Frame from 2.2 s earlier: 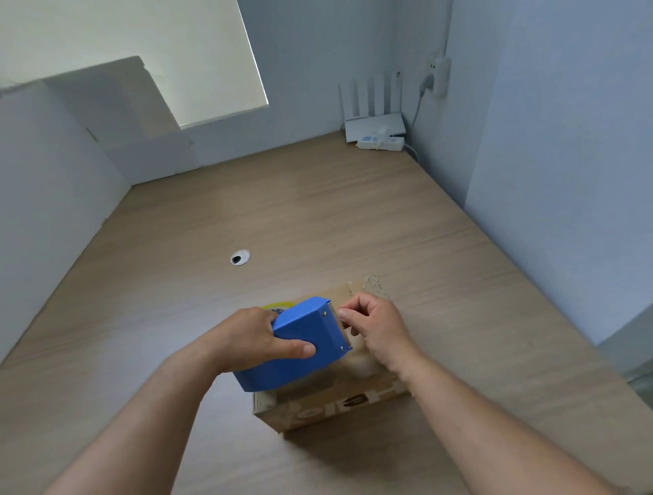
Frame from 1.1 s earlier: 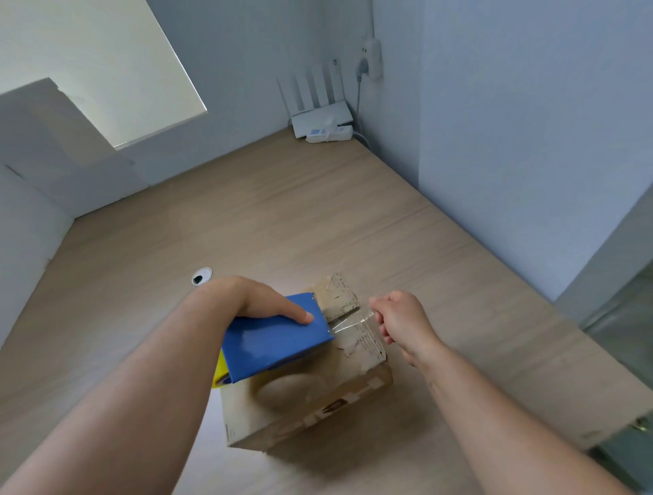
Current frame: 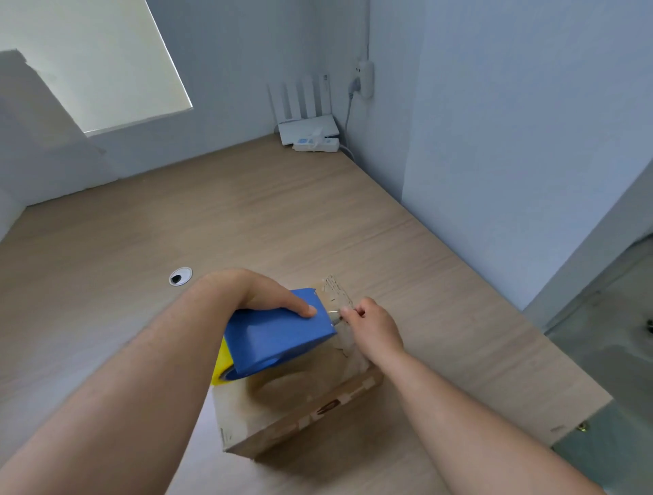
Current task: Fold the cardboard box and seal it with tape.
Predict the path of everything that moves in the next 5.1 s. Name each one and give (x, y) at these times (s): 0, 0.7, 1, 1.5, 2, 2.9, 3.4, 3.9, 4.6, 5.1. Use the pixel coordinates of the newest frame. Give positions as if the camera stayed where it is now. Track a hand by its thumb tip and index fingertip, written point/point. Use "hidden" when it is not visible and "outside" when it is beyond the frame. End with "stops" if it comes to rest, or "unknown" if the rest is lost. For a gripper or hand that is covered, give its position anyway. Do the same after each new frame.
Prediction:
brown cardboard box: (304, 378) (289, 365) (291, 363) (288, 362) (299, 368) (291, 352) (295, 347) (287, 351) (294, 337) (293, 345)
blue tape dispenser with tape roll: (271, 337) (135, 434) (153, 408) (142, 428) (154, 424) stops
left hand: (316, 316)/(281, 328) (171, 405)/(142, 425) (172, 380)/(152, 393) (178, 378)/(160, 378) (233, 391)/(196, 365) (307, 398)/(242, 359) (307, 397)/(273, 341) (306, 408)/(289, 368) (318, 379)/(294, 326) (322, 390)/(296, 337)
right hand: (344, 305)/(354, 320) (343, 306)/(354, 322) (344, 305)/(355, 320) (344, 304)/(353, 321) (333, 295)/(346, 307) (284, 349)/(272, 319) (318, 397)/(307, 371) (322, 399)/(305, 371) (301, 279)/(292, 259) (287, 276)/(313, 265)

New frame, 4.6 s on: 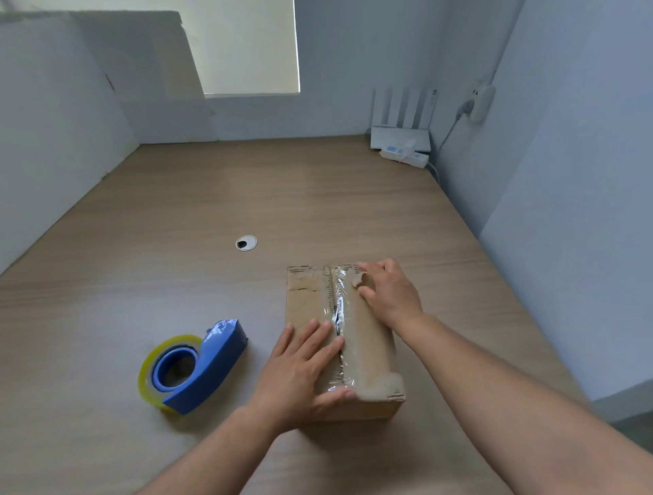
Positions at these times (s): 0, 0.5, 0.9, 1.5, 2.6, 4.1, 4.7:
brown cardboard box: (344, 339) (341, 344) (341, 350) (335, 351) (322, 358) stops
blue tape dispenser with tape roll: (194, 367) (194, 367) (194, 367) (194, 359) (260, 346) (197, 419) (188, 400)
left hand: (354, 388)/(343, 327) (357, 402)/(343, 339) (358, 407)/(330, 331) (225, 364)/(196, 347) (259, 358)/(261, 345) (216, 427)/(203, 416) (217, 395)/(188, 400)
right hand: (360, 284)/(357, 262) (348, 277)/(374, 273) (343, 322)/(374, 286) (342, 352)/(378, 305) (350, 312)/(357, 292) (390, 360)/(398, 388) (399, 363)/(403, 387)

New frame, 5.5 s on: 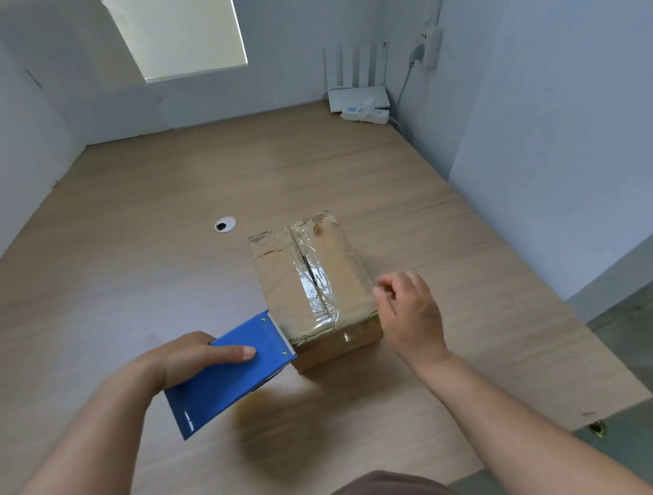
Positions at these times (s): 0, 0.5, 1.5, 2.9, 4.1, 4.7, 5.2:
brown cardboard box: (315, 289) (310, 284) (309, 292) (319, 292) (328, 289) (329, 290) (319, 286)
blue tape dispenser with tape roll: (229, 373) (205, 365) (194, 393) stops
left hand: (254, 356)/(236, 374) (234, 348)/(217, 366) (227, 362)/(204, 365) (292, 319)/(266, 310) (291, 327)/(276, 289) (285, 351)/(294, 313) (285, 328)/(277, 304)
right hand: (380, 289)/(380, 290) (299, 360)/(295, 300) (303, 321)/(298, 294) (349, 300)/(368, 266) (375, 317)/(348, 282) (375, 322)/(360, 280) (374, 319)/(358, 281)

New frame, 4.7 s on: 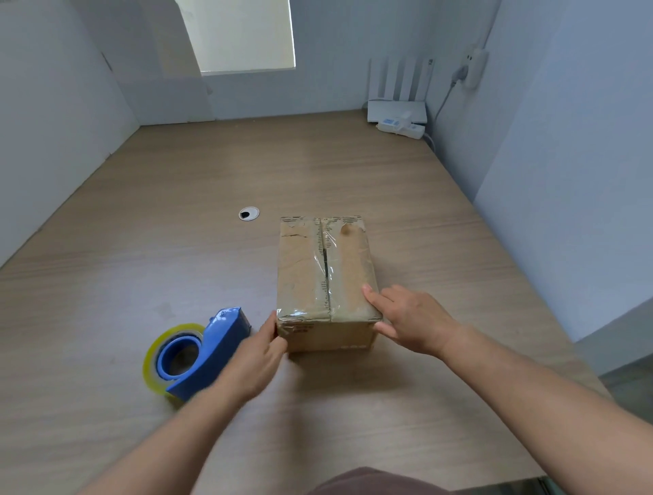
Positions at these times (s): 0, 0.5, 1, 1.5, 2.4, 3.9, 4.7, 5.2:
brown cardboard box: (326, 283) (319, 279) (324, 277) (317, 277) (338, 289) (319, 285) (312, 279) (312, 279)
blue tape dispenser with tape roll: (196, 354) (196, 354) (196, 354) (196, 354) (196, 354) (195, 346) (267, 289) (269, 298)
left hand: (280, 337)/(294, 303) (284, 316)/(281, 293) (285, 276)/(272, 261) (284, 262)/(252, 243) (311, 292)/(284, 311) (233, 345)/(194, 348) (270, 312)/(274, 280) (280, 301)/(279, 291)
right hand: (371, 326)/(363, 283) (371, 323)/(361, 284) (396, 270)/(386, 252) (355, 292)/(386, 248) (357, 263)/(377, 240) (336, 319)/(358, 259) (307, 256)/(308, 224) (323, 257)/(324, 262)

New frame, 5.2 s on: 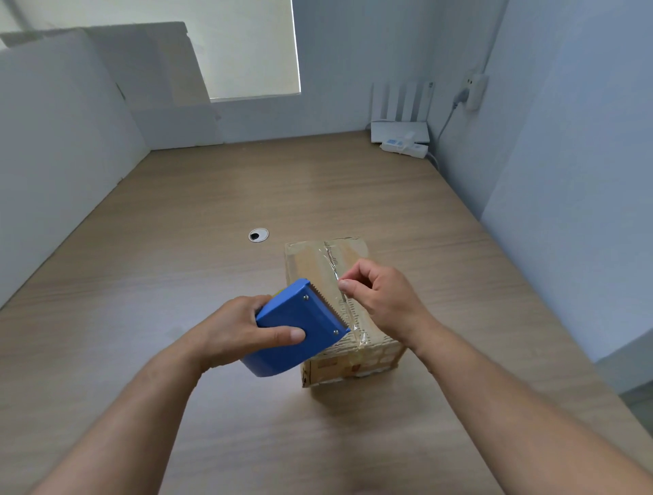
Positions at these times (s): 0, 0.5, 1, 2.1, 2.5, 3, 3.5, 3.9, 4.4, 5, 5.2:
brown cardboard box: (345, 312) (345, 312) (345, 312) (324, 310) (317, 316) (316, 320) (323, 313) (329, 310) (332, 311) stops
blue tape dispenser with tape roll: (294, 330) (210, 388) (235, 381) (225, 380) (225, 387) (218, 380) stops
left hand: (301, 330)/(296, 317) (227, 380)/(205, 386) (260, 371)/(237, 378) (257, 369)/(232, 385) (269, 360)/(234, 366) (244, 356)/(227, 350) (302, 330)/(276, 317) (295, 332)/(278, 325) (314, 347)/(283, 296) (298, 345)/(279, 298) (296, 346)/(269, 306)
right hand: (339, 282)/(341, 288) (388, 321)/(392, 330) (407, 320)/(407, 329) (357, 324)/(398, 300) (354, 322)/(395, 298) (353, 317)/(395, 299) (352, 315)/(398, 299) (369, 316)/(380, 325) (362, 341)/(356, 294) (384, 339)/(354, 302) (373, 339)/(354, 301)

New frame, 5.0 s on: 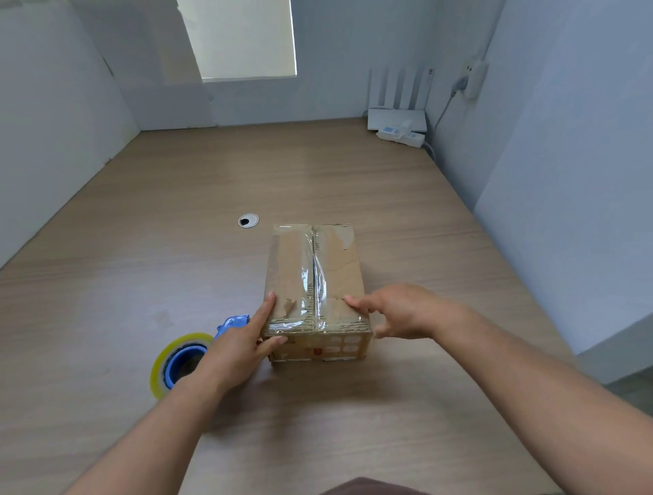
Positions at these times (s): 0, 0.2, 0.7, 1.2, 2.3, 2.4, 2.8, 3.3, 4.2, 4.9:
brown cardboard box: (316, 292) (315, 291) (317, 292) (313, 293) (310, 288) (310, 288) (308, 283) (311, 284) (319, 237) (320, 278)
left hand: (282, 331)/(264, 284) (281, 332)/(254, 292) (268, 340)/(272, 298) (271, 331)/(279, 305) (300, 337)/(301, 304) (302, 343)/(304, 309) (292, 293)/(260, 279) (275, 273)/(264, 277) (235, 188)/(264, 214) (246, 262)/(232, 234)
right hand: (369, 327)/(341, 290) (358, 327)/(341, 289) (366, 322)/(353, 286) (362, 321)/(348, 287) (339, 325)/(347, 297) (338, 328)/(348, 297) (321, 300)/(370, 266) (363, 273)/(357, 279) (394, 183)/(365, 224) (392, 259)/(385, 269)

